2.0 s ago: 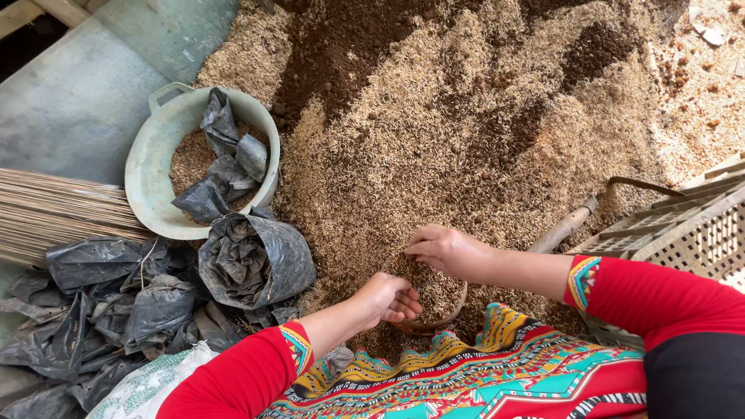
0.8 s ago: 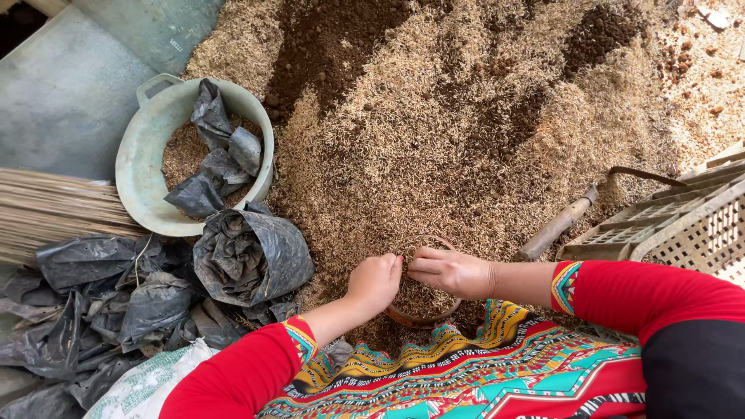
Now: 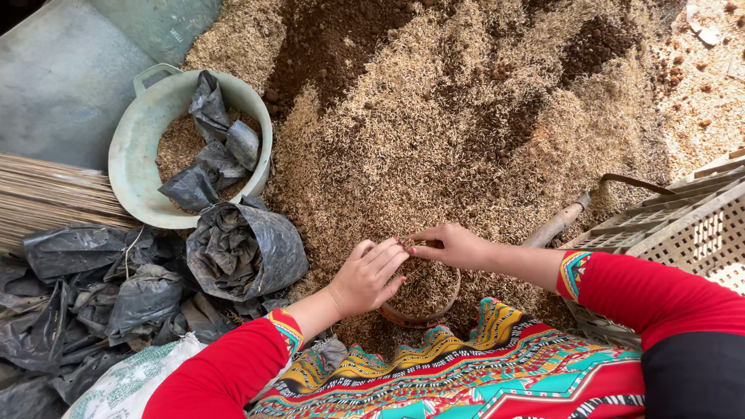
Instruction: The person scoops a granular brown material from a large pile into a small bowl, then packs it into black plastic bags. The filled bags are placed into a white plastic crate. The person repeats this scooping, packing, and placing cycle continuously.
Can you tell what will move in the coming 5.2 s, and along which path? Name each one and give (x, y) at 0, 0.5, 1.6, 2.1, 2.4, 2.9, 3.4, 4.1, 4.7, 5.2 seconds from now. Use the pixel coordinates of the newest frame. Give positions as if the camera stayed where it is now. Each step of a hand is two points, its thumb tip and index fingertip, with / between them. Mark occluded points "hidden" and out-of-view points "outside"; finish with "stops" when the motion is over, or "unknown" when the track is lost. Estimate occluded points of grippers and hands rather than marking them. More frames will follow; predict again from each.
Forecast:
small black plastic planting bag: (410, 258) (405, 267) (409, 259) (406, 257) (405, 260) (404, 261) (396, 253) (402, 264) (413, 259) (737, 273)
left hand: (401, 280)/(404, 253) (385, 287)/(400, 273) (407, 244)/(408, 244) (394, 278)/(401, 256) (386, 285)/(399, 274) (390, 272)/(394, 266) (392, 255)/(377, 264) (391, 248)/(376, 269) (405, 241)/(392, 259) (509, 236)/(487, 250)
right hand: (413, 250)/(407, 239) (425, 287)/(408, 265) (415, 253)/(414, 246) (423, 275)/(408, 255) (432, 286)/(406, 269) (427, 222)/(417, 217) (414, 231)/(403, 222) (412, 248)/(418, 247) (421, 239)/(433, 253) outside

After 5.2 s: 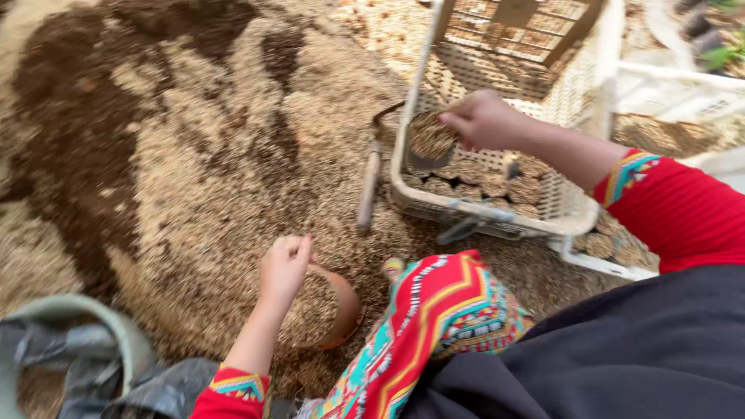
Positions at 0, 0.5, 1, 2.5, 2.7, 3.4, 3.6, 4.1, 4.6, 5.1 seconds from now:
small black plastic planting bag: (430, 142) (517, 137) (502, 157) hidden hidden hidden hidden hidden hidden hidden
small black plastic planting bag: hidden hidden hidden hidden hidden (176, 335) (188, 324) (201, 298) (197, 300) (205, 293)
left hand: (308, 240)/(309, 260) (316, 277)/(318, 275) (262, 296)/(270, 291) outside outside (160, 354)/(146, 345) (180, 333)/(177, 323) (186, 314)/(163, 318) (203, 301)/(198, 296) (194, 312)/(188, 307)
right hand: (442, 121)/(439, 121) (532, 127)/(528, 136) (513, 150)/(515, 151) unknown

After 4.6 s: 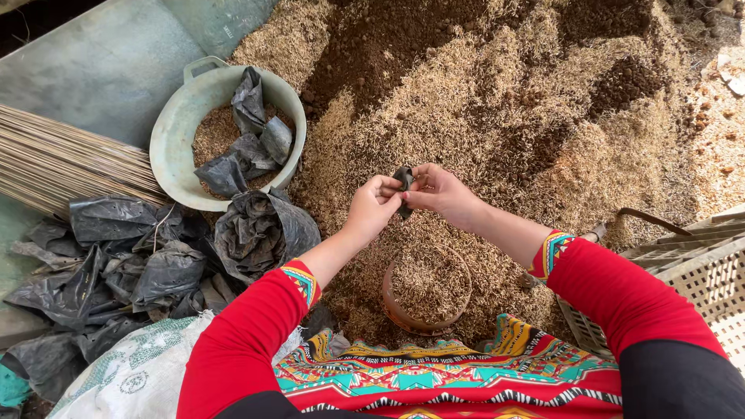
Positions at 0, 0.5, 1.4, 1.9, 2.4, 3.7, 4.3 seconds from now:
small black plastic planting bag: (403, 191) (412, 192) (391, 199) (391, 213) (419, 224) (420, 228) (409, 227)
left hand: (403, 195)/(401, 187) (395, 196)/(395, 189) (372, 208)/(382, 192) (371, 220)/(383, 207) (401, 222)/(414, 213) (397, 221)/(415, 213) (400, 224)/(410, 215)
right hand: (410, 195)/(410, 183) (421, 200)/(421, 179) (411, 201)/(406, 195) (446, 213)/(439, 206) (450, 232)/(442, 204) (448, 244)/(454, 216) (421, 228)/(415, 212)

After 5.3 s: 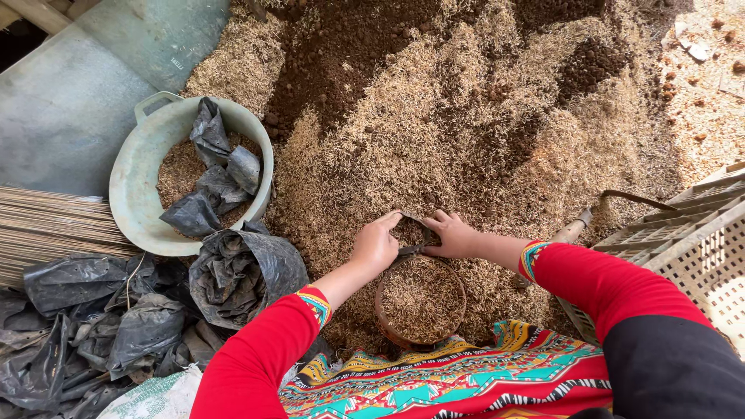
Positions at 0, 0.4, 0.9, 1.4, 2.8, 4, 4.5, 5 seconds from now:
small black plastic planting bag: (407, 235) (401, 234) (402, 234) (400, 233) (400, 239) (394, 244) (396, 240) (399, 250)
left hand: (386, 238)/(399, 217) (388, 243)/(393, 215) (386, 241)/(390, 220) (394, 248)/(400, 244) (396, 239)/(396, 230) (383, 244)/(388, 218) (388, 237)/(376, 241) (386, 248)/(391, 258)
right hand: (427, 252)/(423, 223) (412, 221)/(410, 215) (438, 206)/(420, 210) (448, 242)/(433, 225) (443, 197)/(454, 206) (417, 245)/(397, 237) (449, 246)/(449, 237) (401, 242)/(397, 237)

